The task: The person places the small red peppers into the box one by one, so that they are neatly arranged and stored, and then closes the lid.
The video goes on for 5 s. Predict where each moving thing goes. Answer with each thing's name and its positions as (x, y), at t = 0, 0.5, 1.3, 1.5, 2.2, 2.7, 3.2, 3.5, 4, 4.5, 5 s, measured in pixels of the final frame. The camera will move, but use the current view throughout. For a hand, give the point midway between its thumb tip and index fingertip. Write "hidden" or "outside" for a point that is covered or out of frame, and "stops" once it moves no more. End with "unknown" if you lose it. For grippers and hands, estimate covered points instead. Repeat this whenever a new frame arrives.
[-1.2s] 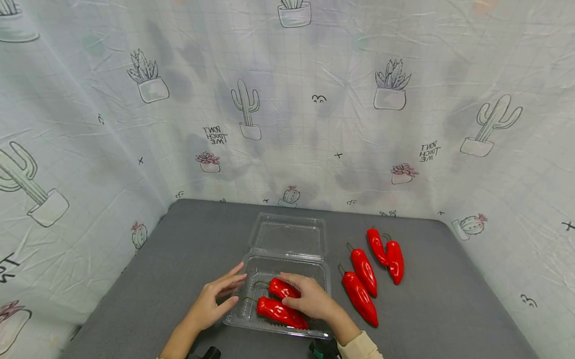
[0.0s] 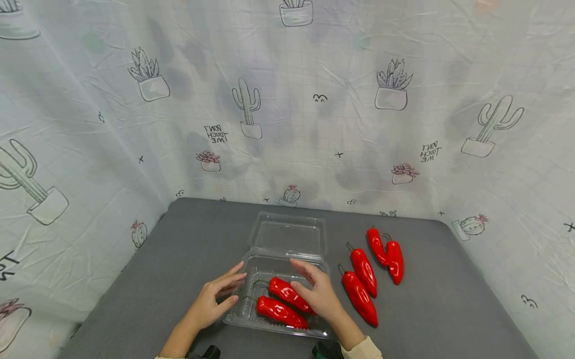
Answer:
right hand: (286, 274) (293, 268) (329, 257) (345, 253) (384, 250) (395, 250) (395, 254) (393, 258) (393, 259) stops

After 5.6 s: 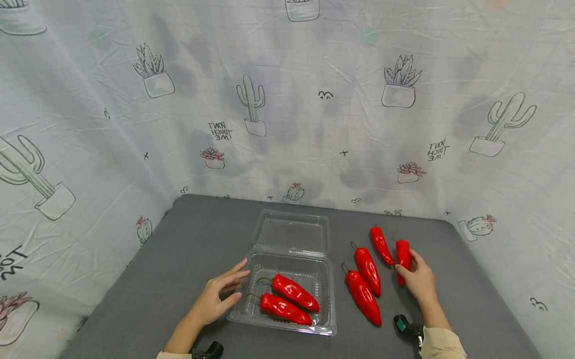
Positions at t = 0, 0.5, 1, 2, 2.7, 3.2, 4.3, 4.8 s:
red pepper: (403, 261) (402, 253) (388, 252) (348, 255) (326, 263) (314, 267) (300, 274) (300, 276)
right hand: (404, 260) (401, 252) (386, 250) (346, 257) (324, 265) (312, 268) (296, 276) (295, 278)

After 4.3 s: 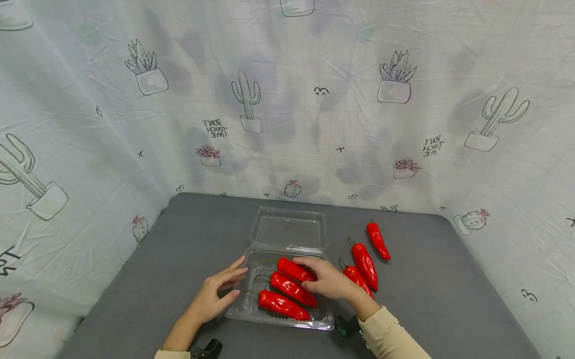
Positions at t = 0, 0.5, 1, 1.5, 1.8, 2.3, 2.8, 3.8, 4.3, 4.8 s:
right hand: (293, 274) (293, 276) (292, 277) (292, 277) (292, 277) (291, 274) (298, 265) (359, 237) (376, 241) (376, 237)

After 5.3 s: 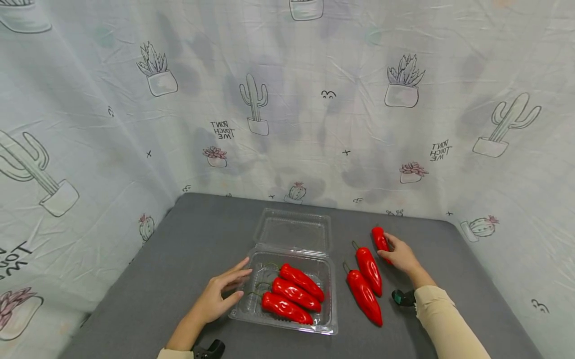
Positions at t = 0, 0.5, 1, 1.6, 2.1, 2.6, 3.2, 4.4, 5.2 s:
red pepper: (382, 242) (383, 243) (383, 244) (383, 243) (377, 241) (367, 241) (347, 250) (305, 278) (293, 294)
right hand: (379, 244) (381, 244) (382, 246) (382, 244) (376, 242) (366, 244) (347, 253) (302, 283) (289, 298)

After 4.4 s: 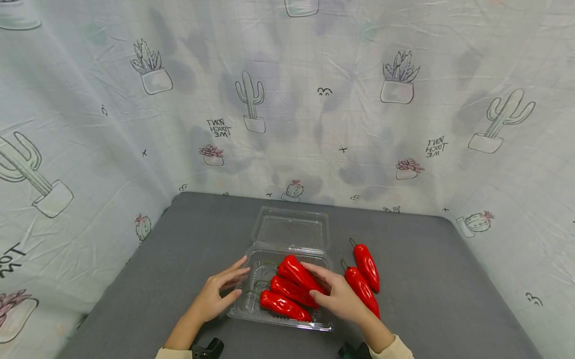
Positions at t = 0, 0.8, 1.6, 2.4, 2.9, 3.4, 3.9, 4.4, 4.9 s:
red pepper: (303, 275) (291, 291) (290, 296) (289, 302) (286, 306) stops
right hand: (300, 281) (287, 295) (286, 300) (284, 305) (284, 308) (284, 306) (290, 295) (320, 273) (351, 261)

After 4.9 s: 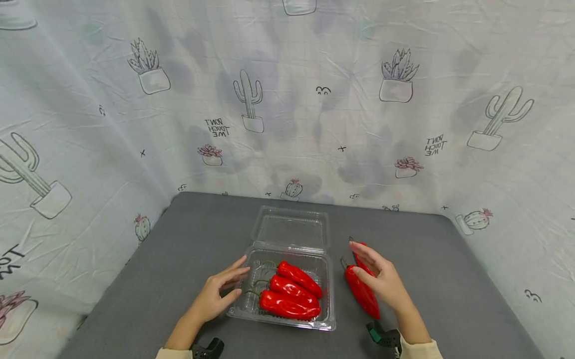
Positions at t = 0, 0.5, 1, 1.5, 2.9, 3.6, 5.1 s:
red pepper: (363, 262) (363, 262) (363, 262) (367, 263) (369, 262) (371, 260) (347, 253)
right hand: (350, 260) (377, 257) (373, 267) (370, 268) (370, 267) (374, 265) (353, 260)

